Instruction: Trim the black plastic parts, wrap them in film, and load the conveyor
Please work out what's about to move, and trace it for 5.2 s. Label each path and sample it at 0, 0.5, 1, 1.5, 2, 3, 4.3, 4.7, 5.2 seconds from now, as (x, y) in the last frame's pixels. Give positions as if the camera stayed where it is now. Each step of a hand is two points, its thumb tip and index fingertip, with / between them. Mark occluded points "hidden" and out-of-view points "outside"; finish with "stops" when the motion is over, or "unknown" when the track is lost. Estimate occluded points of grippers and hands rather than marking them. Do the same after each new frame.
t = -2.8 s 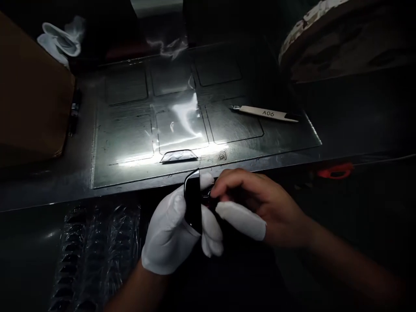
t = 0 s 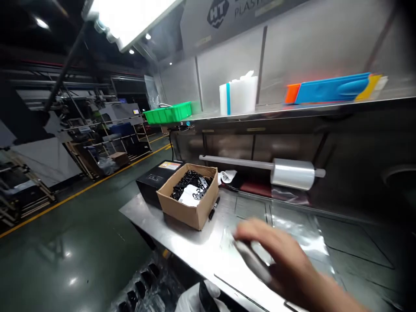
right hand: (234, 234)/(224, 227) (298, 289)/(284, 280) outside outside outside outside outside outside outside

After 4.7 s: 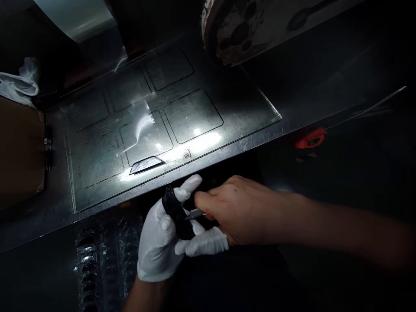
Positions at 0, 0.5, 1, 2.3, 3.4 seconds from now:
glossy black plastic part: (177, 214) (169, 211) (185, 223) (171, 219) (167, 208)
white utility knife marked A06: (196, 214) (225, 189) (195, 188) (191, 195) (196, 203)
left hand: (168, 213)/(185, 195) (162, 207)/(179, 187) (182, 228)/(194, 204) (172, 221)/(184, 198) (165, 208)/(168, 190)
right hand: (193, 245)/(209, 215) (242, 196)/(223, 191) (221, 197)/(192, 184) (207, 202)/(198, 203) (216, 208)/(210, 211)

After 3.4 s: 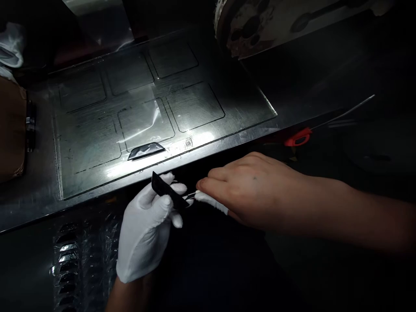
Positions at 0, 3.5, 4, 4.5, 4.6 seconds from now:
glossy black plastic part: (169, 192) (193, 181) (196, 186) (202, 194) (199, 196)
white utility knife marked A06: (192, 195) (233, 103) stops
orange air blow gun: (298, 138) (253, 196) (278, 167) (306, 136) (298, 139)
left hand: (169, 191)/(170, 176) (199, 180)/(195, 181) unknown
right hand: (217, 193)/(211, 196) (246, 208)/(250, 201) unknown

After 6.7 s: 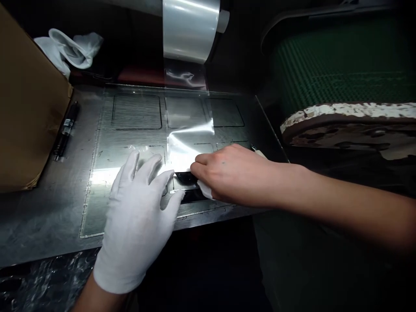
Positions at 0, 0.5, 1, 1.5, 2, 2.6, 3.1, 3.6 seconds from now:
film-wrapped black plastic part: (192, 196) (192, 196) (192, 196) (192, 196) (192, 196) (188, 202) outside (138, 286)
white utility knife marked A06: (259, 153) (259, 153) (277, 169) (198, 185) (223, 180) (259, 164) (284, 175) hidden
left hand: (176, 187)/(173, 178) (168, 188)/(170, 174) (170, 187)/(166, 165) (175, 186)/(175, 180) (177, 189)/(173, 177) (182, 204)/(191, 201) (176, 276)/(190, 283) (128, 306)/outside
right hand: (209, 175)/(208, 179) (257, 185)/(254, 184) (278, 177)/(265, 163) (227, 185)/(193, 178) (260, 183)/(228, 178) (269, 178)/(258, 161) outside/(191, 287) (150, 304)/(151, 297)

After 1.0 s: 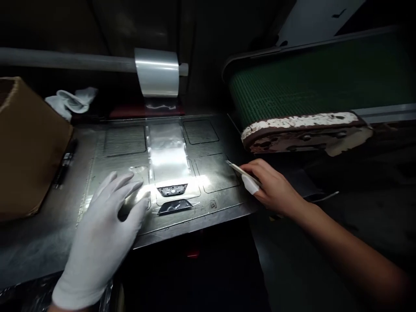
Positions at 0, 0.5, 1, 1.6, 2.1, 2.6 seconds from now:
film-wrapped black plastic part: (175, 206) (175, 206) (175, 206) (170, 212) outside (130, 309)
white utility knife marked A06: (245, 174) (175, 195) (198, 189) (230, 171) (241, 179) hidden
left hand: (149, 199)/(147, 181) (156, 199)/(157, 193) (159, 201)/(156, 191) (162, 213)/(171, 210) (156, 281)/(163, 281) outside
right hand: (249, 181)/(237, 170) (200, 193)/(172, 190) (231, 188)/(203, 187) (243, 183)/(230, 169) outside/(168, 289) outside

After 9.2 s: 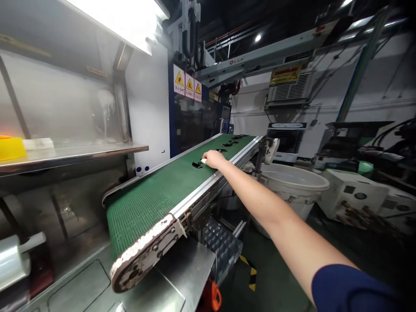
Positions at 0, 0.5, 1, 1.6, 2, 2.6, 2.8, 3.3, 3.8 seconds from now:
glossy black plastic part: (204, 162) (180, 209) outside hidden hidden hidden hidden hidden hidden
right hand: (200, 162)/(202, 160) (195, 162)/(198, 159) outside unknown

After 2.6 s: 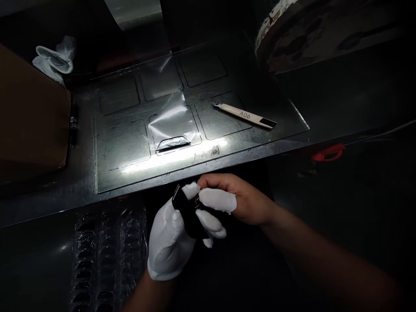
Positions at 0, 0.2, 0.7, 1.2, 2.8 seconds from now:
glossy black plastic part: (188, 213) (188, 215) (185, 216) (180, 214) hidden
left hand: (176, 208)/(195, 184) (173, 210)/(194, 186) (172, 209)/(193, 189) (150, 211)/(192, 189) unknown
right hand: (198, 197)/(198, 201) (197, 200)/(197, 203) (195, 204)/(195, 206) (205, 209)/(187, 204) unknown

